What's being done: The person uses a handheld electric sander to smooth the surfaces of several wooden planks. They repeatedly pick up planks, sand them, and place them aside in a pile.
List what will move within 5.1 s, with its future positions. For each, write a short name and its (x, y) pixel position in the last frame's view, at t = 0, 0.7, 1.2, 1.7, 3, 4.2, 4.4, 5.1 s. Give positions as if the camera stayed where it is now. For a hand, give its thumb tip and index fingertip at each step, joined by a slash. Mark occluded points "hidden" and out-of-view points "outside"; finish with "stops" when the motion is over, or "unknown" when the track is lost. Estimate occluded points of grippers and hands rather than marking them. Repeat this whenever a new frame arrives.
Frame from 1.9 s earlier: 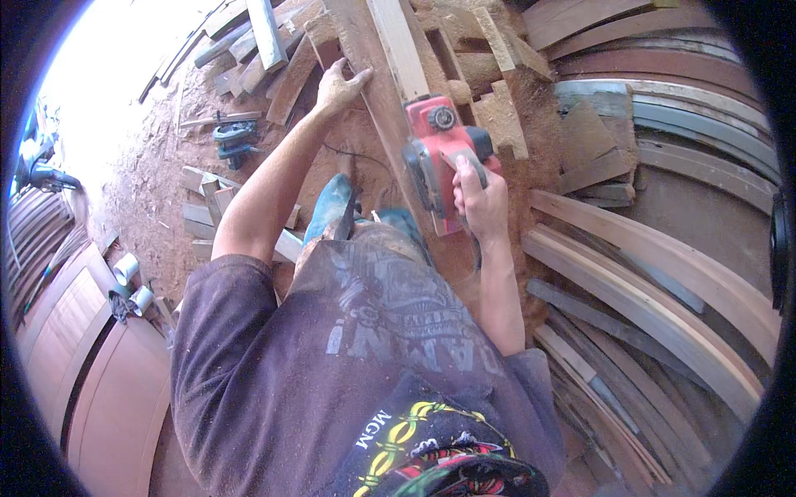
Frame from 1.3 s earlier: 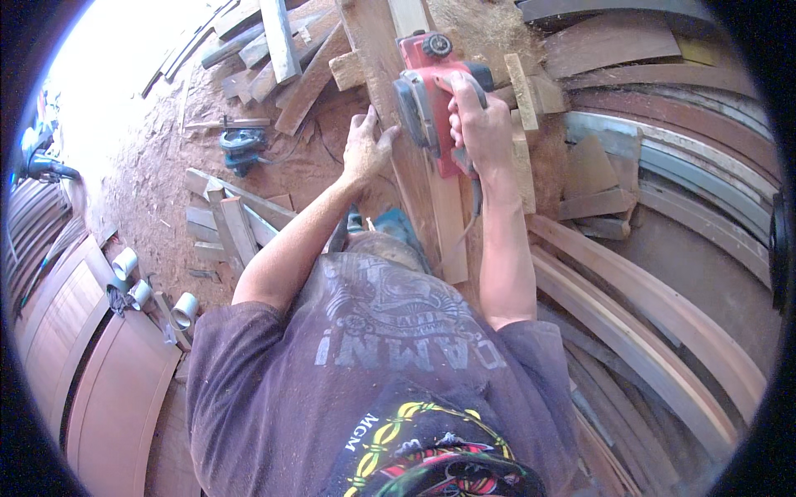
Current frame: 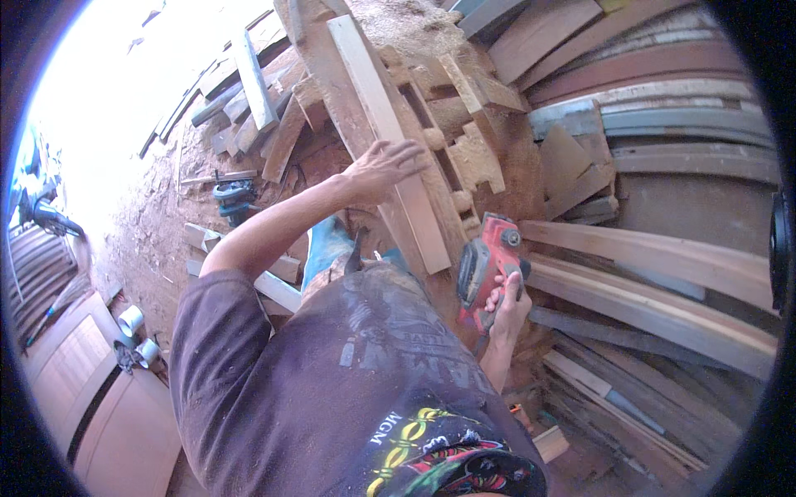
red electric hand planer: (493, 267) (494, 307) (490, 310) (472, 311) (465, 295) (466, 295) (468, 299) (489, 320)
narrow pale wooden plank: (389, 134) (389, 189) (393, 185) (397, 206) (381, 182) (407, 149) (405, 149) (402, 167)
left hand: (392, 188)/(420, 155) (398, 181)/(386, 146) (335, 270)/(327, 268) (377, 292)/(365, 276) (391, 260)/(395, 262) (461, 278)/(444, 210) (461, 282)/(445, 213) (433, 261)/(408, 221)
right hand: (516, 273)/(497, 280) (508, 317)/(491, 317) (504, 315)/(491, 317) (481, 315)/(475, 321) (470, 304)/(465, 298) (469, 303)/(465, 293) (471, 306)/(465, 297) (500, 337)/(484, 334)

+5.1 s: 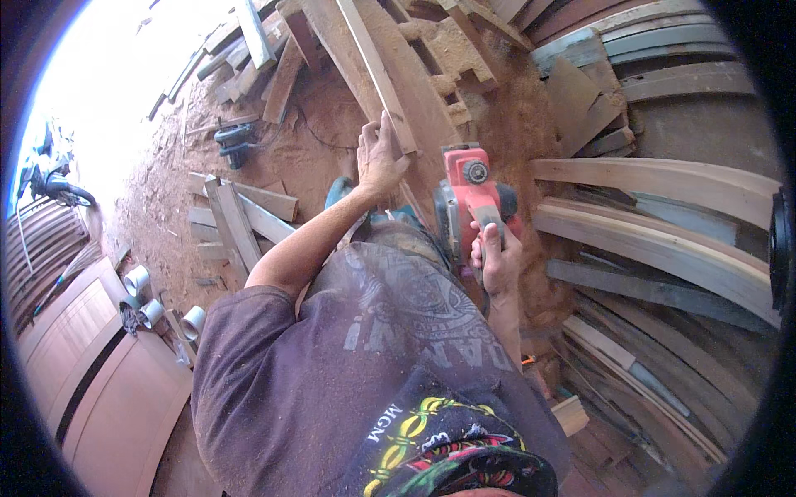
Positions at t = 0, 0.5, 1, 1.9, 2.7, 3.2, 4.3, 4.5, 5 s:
red electric hand planer: (474, 205) (418, 154) (415, 140) outside outside outside (450, 244) (450, 237) (455, 222)
narrow pale wooden plank: (372, 60) (373, 59) (375, 55) (367, 26) (380, 48) (378, 30) (363, 40) (377, 60) (389, 81)
left hand: (414, 157)/(384, 113) (400, 168)/(394, 135) (377, 163)/(374, 134) (401, 107)/(393, 102) (404, 107)/(392, 108) (383, 97)/(376, 105) (370, 60)/(378, 37) (399, 80)/(407, 55) (297, 134)/(286, 104)
right hand: (488, 223)/(472, 228) (430, 166)/(433, 186) (432, 147)/(431, 170) outside outside outside (465, 258)/(450, 269) (464, 252)/(448, 262) (468, 232)/(458, 250)

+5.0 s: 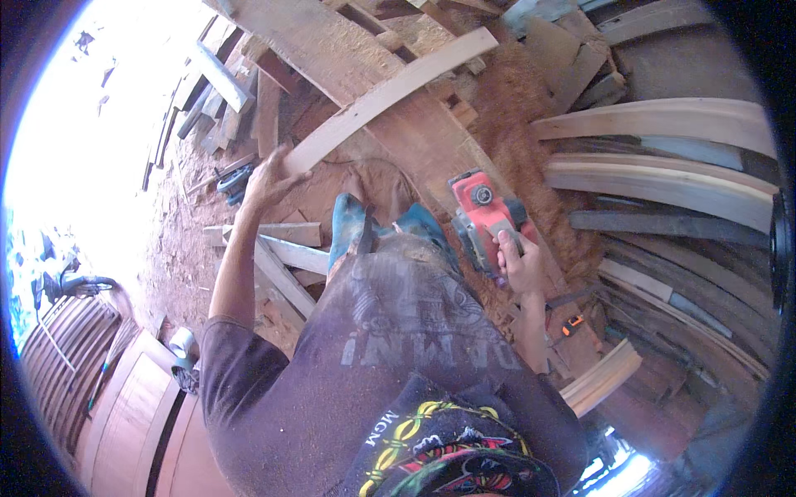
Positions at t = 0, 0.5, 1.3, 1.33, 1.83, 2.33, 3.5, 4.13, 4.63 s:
red electric hand planer: (488, 224) (491, 220) (489, 217) (490, 216) (490, 213) (486, 207) (486, 207) (487, 210) (495, 218)
narrow pale wooden plank: (383, 96) (365, 99) (354, 96) (352, 96) (342, 102) (320, 39) (328, 31) (343, 70) (354, 67)
left hand: (308, 174)/(286, 146) (359, 199)/(335, 197) (374, 211)/(369, 206) (377, 213)/(366, 206) (399, 195)/(385, 165) (382, 106)/(358, 48) (405, 70)/(391, 30) (428, 151)/(386, 114) (424, 139)/(372, 113)
right hand: (502, 232)/(496, 249) (511, 222)/(505, 235) (506, 220)/(500, 233) (506, 220)/(500, 233) (505, 217)/(499, 230) (502, 211)/(496, 224) (502, 209)/(492, 218) (500, 216)/(495, 224) (511, 222)/(498, 233)

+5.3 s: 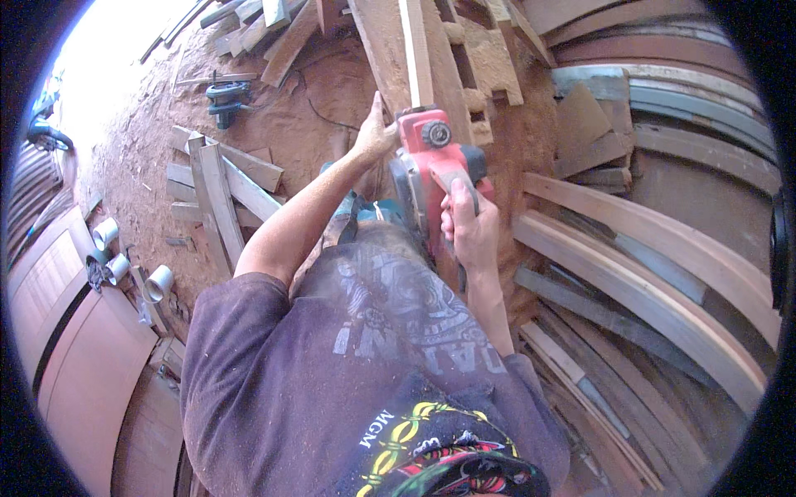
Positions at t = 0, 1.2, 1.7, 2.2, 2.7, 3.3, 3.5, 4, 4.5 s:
red electric hand planer: (438, 170) (417, 20) outside outside (500, 144) (493, 230) (492, 217) (480, 216) (480, 216)
narrow pale wooden plank: (417, 56) (413, 22) (418, 28) (424, 35) (412, 32) (418, 19) outside outside outside
left hand: (407, 119)/(374, 92) (415, 129)/(371, 70) (433, 129)/(367, 98) (437, 120)/(372, 91) (418, 154)/(379, 80) (450, 140)/(415, 84) (509, 75)/(508, 37) outside outside
right hand: (456, 180)/(445, 204) (445, 12)/(435, 45) outside outside (538, 148)/(509, 164) (514, 238)/(493, 244) (508, 228)/(488, 234) (495, 222)/(477, 227) (494, 221)/(476, 226)

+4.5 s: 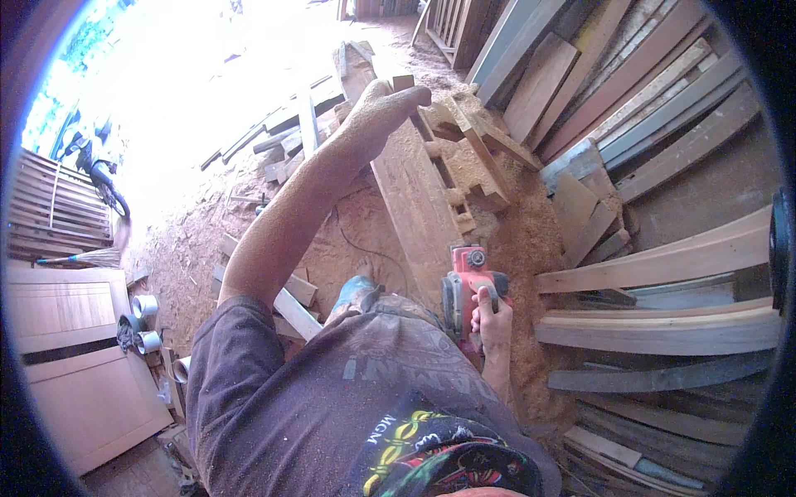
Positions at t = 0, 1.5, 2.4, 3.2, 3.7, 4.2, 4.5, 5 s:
narrow pale wooden plank: (392, 71) (398, 74) (378, 172) (384, 79) (378, 81) (394, 78) (394, 79) (390, 162)
left hand: (427, 92)/(426, 104) (434, 100)/(431, 107) (381, 243)/(386, 251) (377, 100)/(393, 96) (373, 104)/(390, 98) (394, 100)/(410, 96) (396, 120)/(408, 107) (399, 229)/(400, 217)
right hand: (483, 287)/(472, 301) (474, 289)/(470, 301) (472, 295)/(469, 310) stops

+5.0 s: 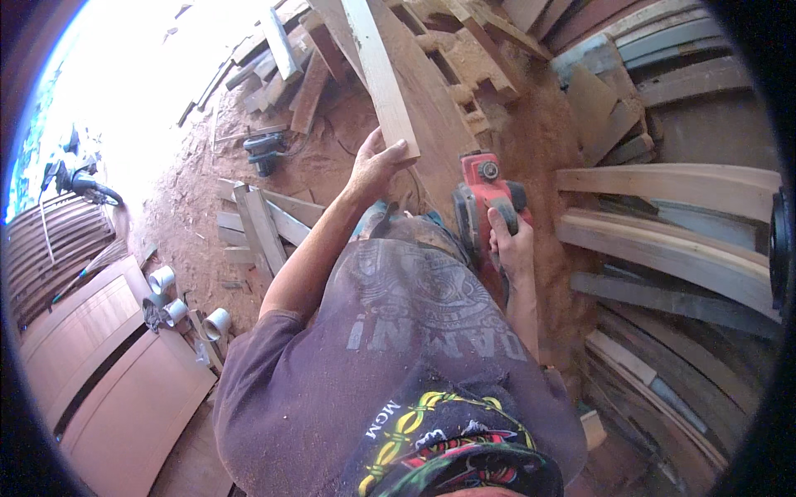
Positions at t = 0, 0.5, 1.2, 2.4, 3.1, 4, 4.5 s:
red electric hand planer: (488, 204) (480, 202) (431, 150) (513, 212) (475, 195) stops
narrow pale wooden plank: (377, 65) (403, 84) (393, 71) (363, 68) (336, 41) outside outside
left hand: (401, 138)/(400, 124) (418, 150)/(398, 127) (342, 180)/(327, 172) (387, 152)/(395, 142) (373, 129)/(369, 107) (346, 32)/(356, 20) outside
right hand: (491, 210)/(490, 227) (489, 221)/(479, 233) (442, 156)/(437, 175) (535, 213)/(518, 227) (488, 200)/(481, 212) (476, 191)/(473, 204) (477, 192)/(474, 207)

